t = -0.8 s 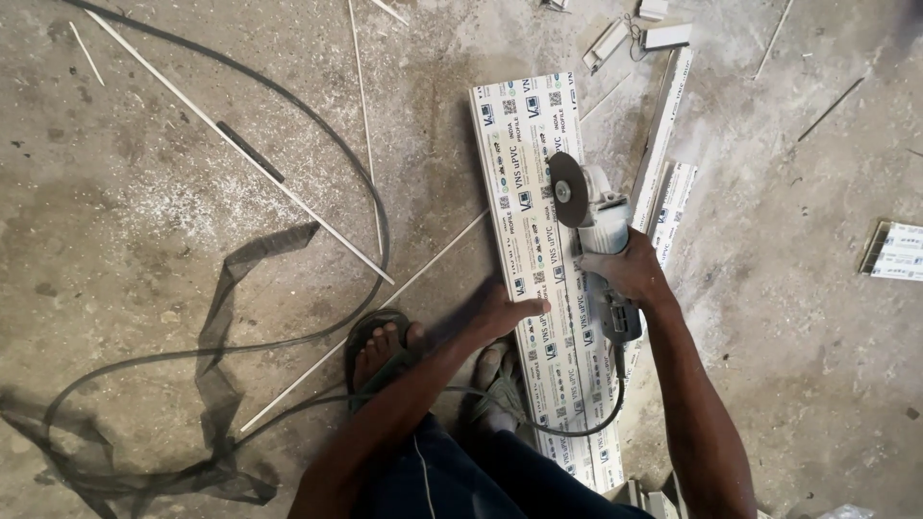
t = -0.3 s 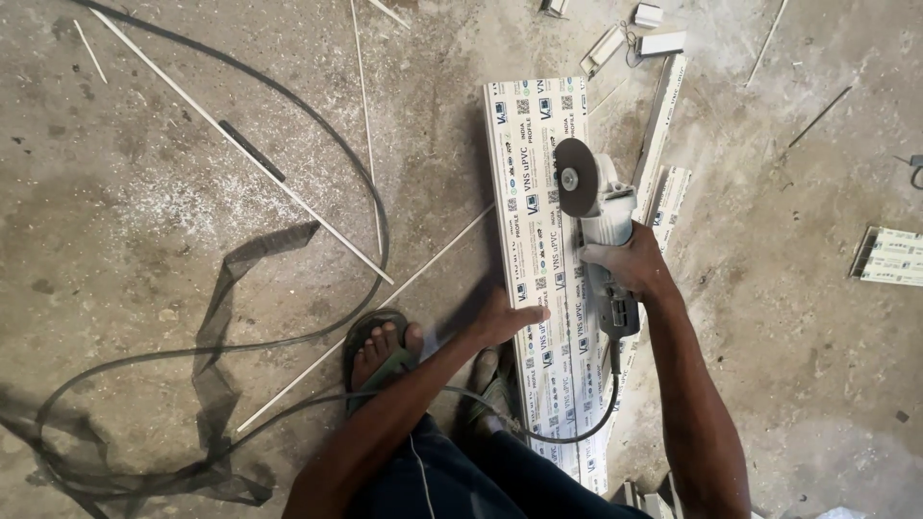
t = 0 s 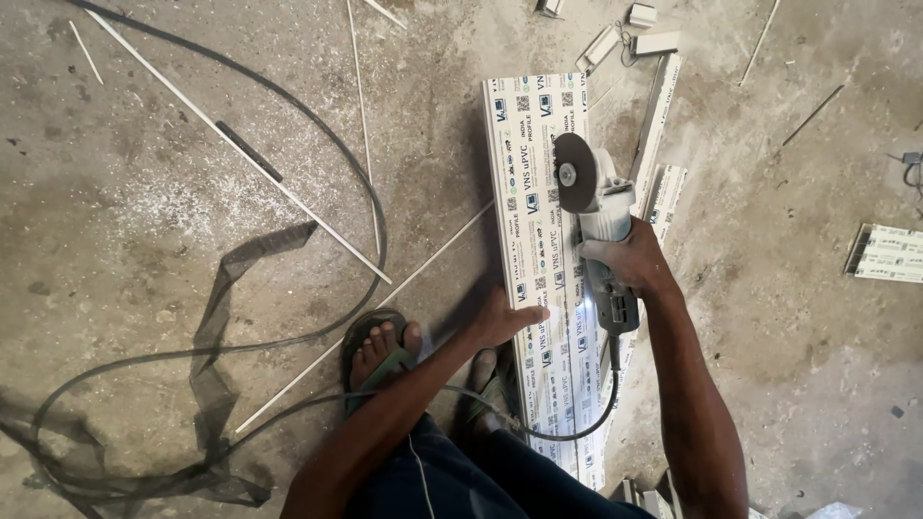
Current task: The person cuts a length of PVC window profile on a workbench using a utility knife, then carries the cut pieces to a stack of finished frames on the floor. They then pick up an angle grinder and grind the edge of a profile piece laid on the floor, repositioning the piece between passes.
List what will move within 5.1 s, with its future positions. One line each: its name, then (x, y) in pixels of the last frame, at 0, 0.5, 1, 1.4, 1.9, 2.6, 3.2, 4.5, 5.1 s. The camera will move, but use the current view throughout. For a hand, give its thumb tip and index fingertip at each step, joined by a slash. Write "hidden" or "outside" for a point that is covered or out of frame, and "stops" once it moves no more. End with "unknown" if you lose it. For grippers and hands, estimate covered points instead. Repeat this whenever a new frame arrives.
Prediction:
corded angle grinder: (604, 226) (609, 220) (611, 209) (609, 198) (610, 184) (648, 146) (845, 270) (808, 331) (732, 312)
wide white PVC profile with printed film: (549, 283) (552, 282) (553, 283) (553, 284) (555, 285) (565, 302) (497, 166) (384, 58) (402, 77)
left hand: (543, 314)/(548, 299) (544, 313)/(546, 304) (543, 317)/(546, 305) (542, 317)/(544, 308) (542, 317)/(546, 305) (549, 332)/(553, 323) (473, 159)/(488, 148) (429, 161)/(380, 155) (408, 136)/(394, 139)
right hand: (585, 249)/(590, 231) (587, 243)/(593, 225) (587, 234)/(589, 217) (588, 225)/(590, 209) (589, 209)/(592, 192) (629, 172)/(629, 162) (802, 281)/(797, 254) (780, 337)/(767, 322) (707, 324)/(697, 308)

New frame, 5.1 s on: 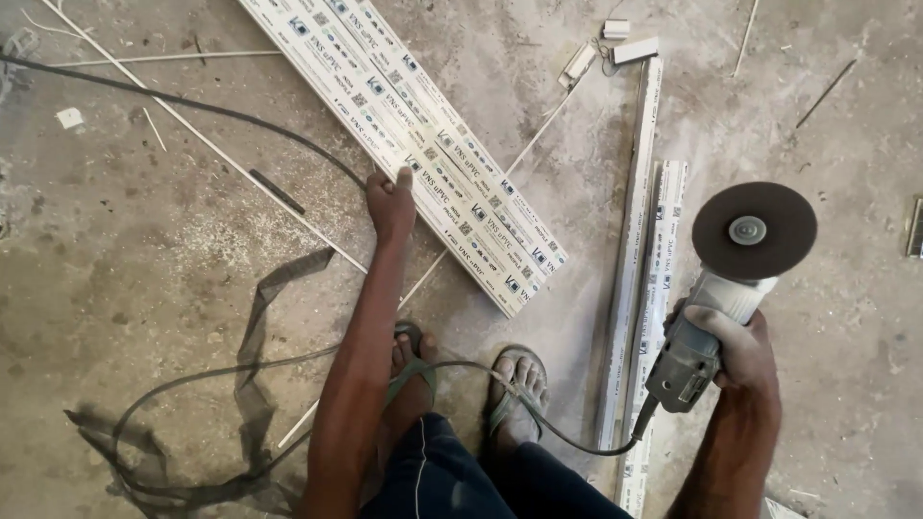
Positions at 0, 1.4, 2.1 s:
corded angle grinder: (723, 298) (628, 293) (617, 304)
wide white PVC profile with printed film: (397, 123) (420, 95) (425, 100)
left hand: (406, 171)/(397, 175) (434, 221)/(373, 197) (454, 223)/(371, 196)
right hand: (697, 313)/(689, 299) (609, 318)/(612, 306) (597, 322)/(597, 310)

